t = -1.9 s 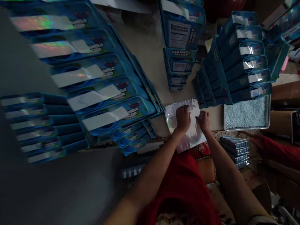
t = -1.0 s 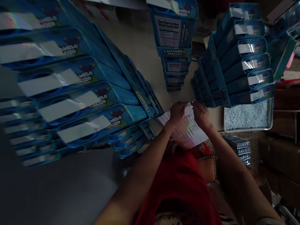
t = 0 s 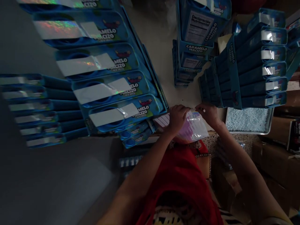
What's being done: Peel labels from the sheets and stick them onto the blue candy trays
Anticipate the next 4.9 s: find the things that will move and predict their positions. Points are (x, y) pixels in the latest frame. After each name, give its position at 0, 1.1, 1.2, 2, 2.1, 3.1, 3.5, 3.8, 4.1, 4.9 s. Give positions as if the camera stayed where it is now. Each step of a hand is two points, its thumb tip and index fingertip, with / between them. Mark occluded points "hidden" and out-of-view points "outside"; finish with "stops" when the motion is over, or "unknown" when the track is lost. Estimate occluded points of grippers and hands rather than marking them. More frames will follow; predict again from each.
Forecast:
left hand: (189, 110)/(191, 110) (188, 107)/(190, 108) (188, 108)/(190, 108) (189, 109)/(191, 110) (188, 109)/(191, 110) (189, 107)/(190, 107) (192, 105)/(193, 105) (193, 105)/(193, 106) (192, 105)/(193, 106) (190, 104)/(192, 106)
right hand: (197, 109)/(195, 109) (196, 114)/(190, 107) (198, 116)/(190, 108) (197, 116)/(190, 107) (196, 115)/(190, 108) (189, 121)/(197, 121) (191, 116)/(196, 115) (192, 117)/(197, 116) (192, 117)/(197, 116) (192, 123)/(198, 121)

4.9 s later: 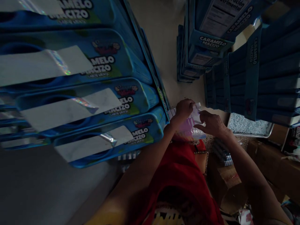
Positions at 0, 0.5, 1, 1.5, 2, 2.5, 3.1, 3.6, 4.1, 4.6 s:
holographic label strip: hidden (210, 119) (209, 128) (190, 163) (105, 146) (103, 103) (107, 104) (99, 103) (102, 107) (102, 107)
holographic label strip: hidden (201, 123) (199, 156) (193, 191) hidden hidden hidden hidden (72, 153) (89, 137)
left hand: (193, 103)/(195, 106) (195, 97)/(195, 97) (182, 123)/(187, 122) (185, 150)/(182, 142) (80, 154)/(88, 151) (93, 102)/(98, 104) (94, 101)/(101, 104) (108, 105)/(101, 111) (81, 148)/(94, 142) (94, 130)/(96, 133)
right hand: (194, 125)/(201, 123) (218, 130)/(217, 130) (224, 148)/(212, 137) (196, 174)/(200, 163) (122, 140)/(129, 136) (114, 97)/(124, 96) (118, 98)/(125, 96) (108, 95)/(118, 92) (39, 98)/(91, 99) (102, 127)/(119, 118)

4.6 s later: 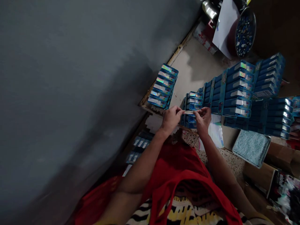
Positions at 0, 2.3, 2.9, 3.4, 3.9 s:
holographic label sheets: (212, 133) (207, 131) (211, 135) (212, 138) (215, 143)
holographic label strip: (188, 112) (193, 108) stops
left hand: (183, 111)/(182, 113) (202, 128)/(199, 128) (203, 135)/(201, 129) (204, 137)/(202, 132) (210, 139)/(211, 138)
right hand: (195, 110)/(202, 109) (214, 130)/(217, 131) (222, 137)/(220, 137) (220, 145)/(220, 140) (223, 142)/(221, 143)

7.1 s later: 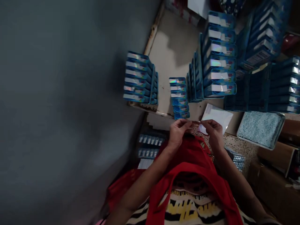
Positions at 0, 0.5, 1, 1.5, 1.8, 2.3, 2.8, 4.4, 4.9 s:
holographic label strip: (196, 122) (175, 102) (177, 103) stops
holographic label strip: hidden hidden (180, 114) (180, 117) (176, 118) (175, 111) (176, 109) hidden hidden
left hand: (192, 121)/(189, 123) (169, 101)/(169, 104) (171, 101)/(171, 104) (166, 104)/(163, 106) (175, 119)/(175, 117) (173, 110)/(169, 113) (173, 108)/(170, 111) (210, 105)/(208, 106) (206, 105)/(205, 108)
right hand: (201, 121)/(202, 123) (180, 99)/(181, 102) (181, 100)/(184, 101) (186, 97)/(189, 94) (182, 95)/(185, 95) (183, 108)/(190, 104) (184, 108)/(189, 102) (213, 110)/(212, 106) (209, 116)/(207, 110)

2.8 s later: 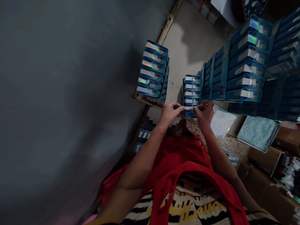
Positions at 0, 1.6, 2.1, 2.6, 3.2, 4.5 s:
holographic label strip: hidden hidden hidden hidden (216, 130) (122, 83)
holographic label strip: hidden hidden hidden hidden (217, 137) (201, 120)
left hand: (186, 107)/(182, 109) (216, 106)/(213, 107) (212, 106)/(211, 109) (216, 108)/(215, 108) (209, 127)/(205, 127) (186, 100)/(183, 96)
right hand: (196, 107)/(201, 103) (218, 111)/(217, 107) (214, 117)/(213, 111) unknown

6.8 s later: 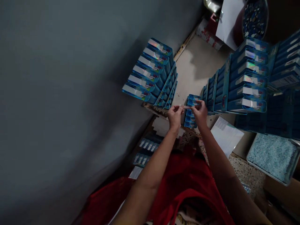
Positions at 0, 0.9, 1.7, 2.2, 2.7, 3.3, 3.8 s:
holographic label sheets: (225, 136) (225, 136) (225, 136) (225, 136) (221, 138) (219, 138) (228, 135)
holographic label strip: (187, 108) (189, 96) (191, 97) (196, 99) stops
right hand: (191, 106)/(195, 102) (196, 97)/(199, 88) (193, 104)/(192, 98) (205, 134)/(204, 126) (223, 129)/(223, 123) (220, 137)/(218, 133) (227, 140)/(225, 142)

